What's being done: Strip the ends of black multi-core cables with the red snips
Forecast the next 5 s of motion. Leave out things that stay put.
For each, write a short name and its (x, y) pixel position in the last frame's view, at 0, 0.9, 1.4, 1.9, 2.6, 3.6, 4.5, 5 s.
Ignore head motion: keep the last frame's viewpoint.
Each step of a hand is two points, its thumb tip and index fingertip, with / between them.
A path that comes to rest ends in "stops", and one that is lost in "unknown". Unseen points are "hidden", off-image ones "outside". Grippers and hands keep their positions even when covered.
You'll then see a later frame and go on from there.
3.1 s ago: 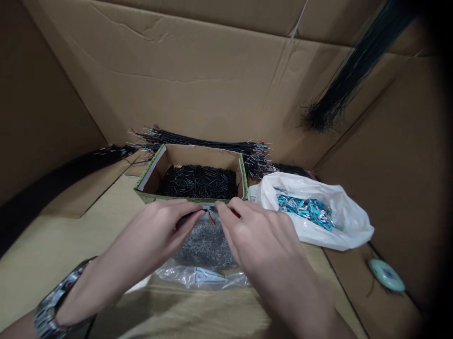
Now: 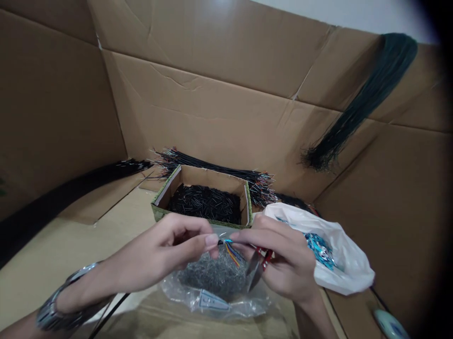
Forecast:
red snips: (262, 261) (246, 303) (265, 274) (266, 337) outside (284, 250) (275, 254) (271, 253)
black multi-core cable: (212, 244) (214, 274) (227, 284) (233, 307) (238, 333) (224, 261) (214, 276) (214, 285)
right hand: (240, 246)/(231, 243) (233, 292)/(238, 294) (244, 293)/(247, 296) outside outside (249, 234)/(248, 249) (242, 243)/(243, 246) (237, 255)/(244, 251)

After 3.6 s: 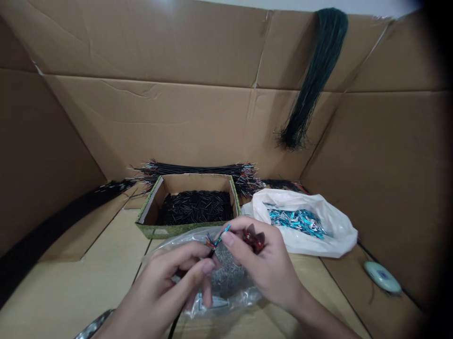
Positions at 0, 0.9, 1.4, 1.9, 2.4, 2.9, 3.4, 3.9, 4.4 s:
red snips: (255, 240) (249, 246) (248, 245) (244, 244) (247, 236) (243, 242) (244, 244) (245, 244) (248, 230)
black multi-core cable: (202, 266) (193, 284) (197, 292) (201, 293) (192, 290) (192, 291) (194, 292) (195, 293) (198, 294)
left hand: (211, 260)/(214, 278) (211, 250)/(210, 275) (214, 264)/(217, 273) (214, 265)/(219, 283) (206, 252)/(214, 265) (205, 252)/(212, 278) (205, 254)/(211, 282) (205, 253)/(206, 284) (209, 254)/(214, 280)
right hand: (220, 234)/(224, 247) (217, 243)/(219, 246) (218, 256)/(220, 250) (211, 253)/(213, 248) (227, 242)/(216, 234) (225, 252)/(228, 266) (224, 250)/(225, 270) (227, 252)/(218, 265) (217, 247)/(219, 231)

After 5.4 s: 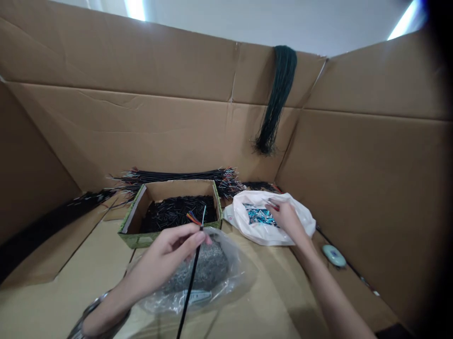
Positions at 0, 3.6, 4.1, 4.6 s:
red snips: (273, 206) (266, 254) (271, 256) (270, 256)
black multi-core cable: (192, 278) (253, 280) (258, 282) (258, 278)
right hand: (264, 200)/(264, 200) (252, 246)/(249, 259) (251, 246)/(251, 259) (254, 252)/(251, 265)

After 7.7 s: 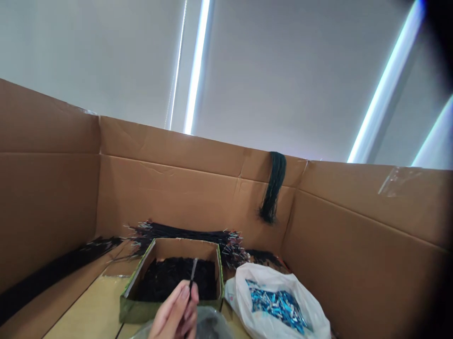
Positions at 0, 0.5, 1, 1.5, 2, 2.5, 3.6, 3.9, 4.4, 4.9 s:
red snips: hidden (224, 287) (219, 303) (232, 292) (226, 283) (227, 316) (258, 301) (244, 287) (254, 313) (236, 291)
black multi-core cable: (191, 285) (201, 305) (195, 294) (204, 294) (203, 304) (197, 294) (217, 334) outside outside outside

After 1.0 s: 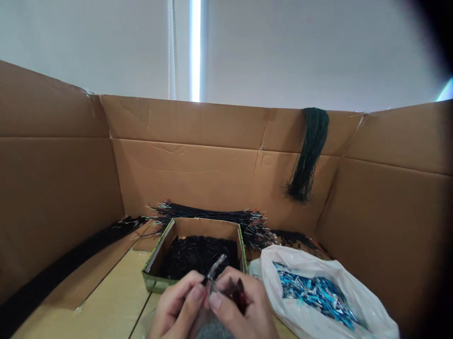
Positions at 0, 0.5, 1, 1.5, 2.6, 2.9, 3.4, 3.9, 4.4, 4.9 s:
red snips: (237, 294) (254, 288) (245, 273) (248, 320) (299, 311) (273, 285) (295, 335) (260, 290) (262, 316) outside
black multi-core cable: (206, 281) (215, 285) (215, 297) (207, 283) outside outside outside outside (203, 310) (192, 338)
left hand: (203, 283)/(204, 309) (209, 285)/(207, 304) (214, 302)/(205, 320) (209, 284)/(207, 302) outside outside outside outside (211, 321)/outside (213, 335)/outside
right hand: (209, 294)/(216, 306) (223, 287)/(214, 267) (221, 277)/(219, 272) (212, 301)/(217, 281) (269, 332)/(257, 330) (250, 304)/(246, 302) outside (238, 305)/(236, 315) (235, 304)/(233, 295) outside

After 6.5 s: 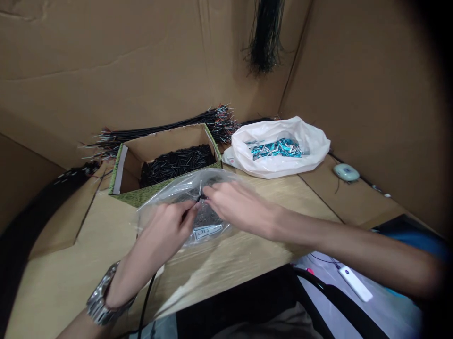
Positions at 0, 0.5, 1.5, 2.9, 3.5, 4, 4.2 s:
red snips: (206, 196) (227, 194) (225, 197) (209, 195) (213, 204) (214, 199) (218, 201)
black multi-core cable: (187, 213) (173, 251) (169, 259) (170, 264) (168, 261) (175, 261) (176, 257)
left hand: (199, 207)/(193, 227) (195, 199)/(198, 213) (197, 199)/(193, 217) (204, 203)/(196, 228) (199, 205)/(191, 229) (203, 203)/(195, 231) (201, 200)/(197, 225)
right hand: (211, 202)/(209, 206) (220, 199)/(226, 205) (221, 200)/(231, 212) (216, 206)/(215, 215) (217, 209)/(219, 213) (219, 203)/(216, 205) (217, 204)/(217, 208)

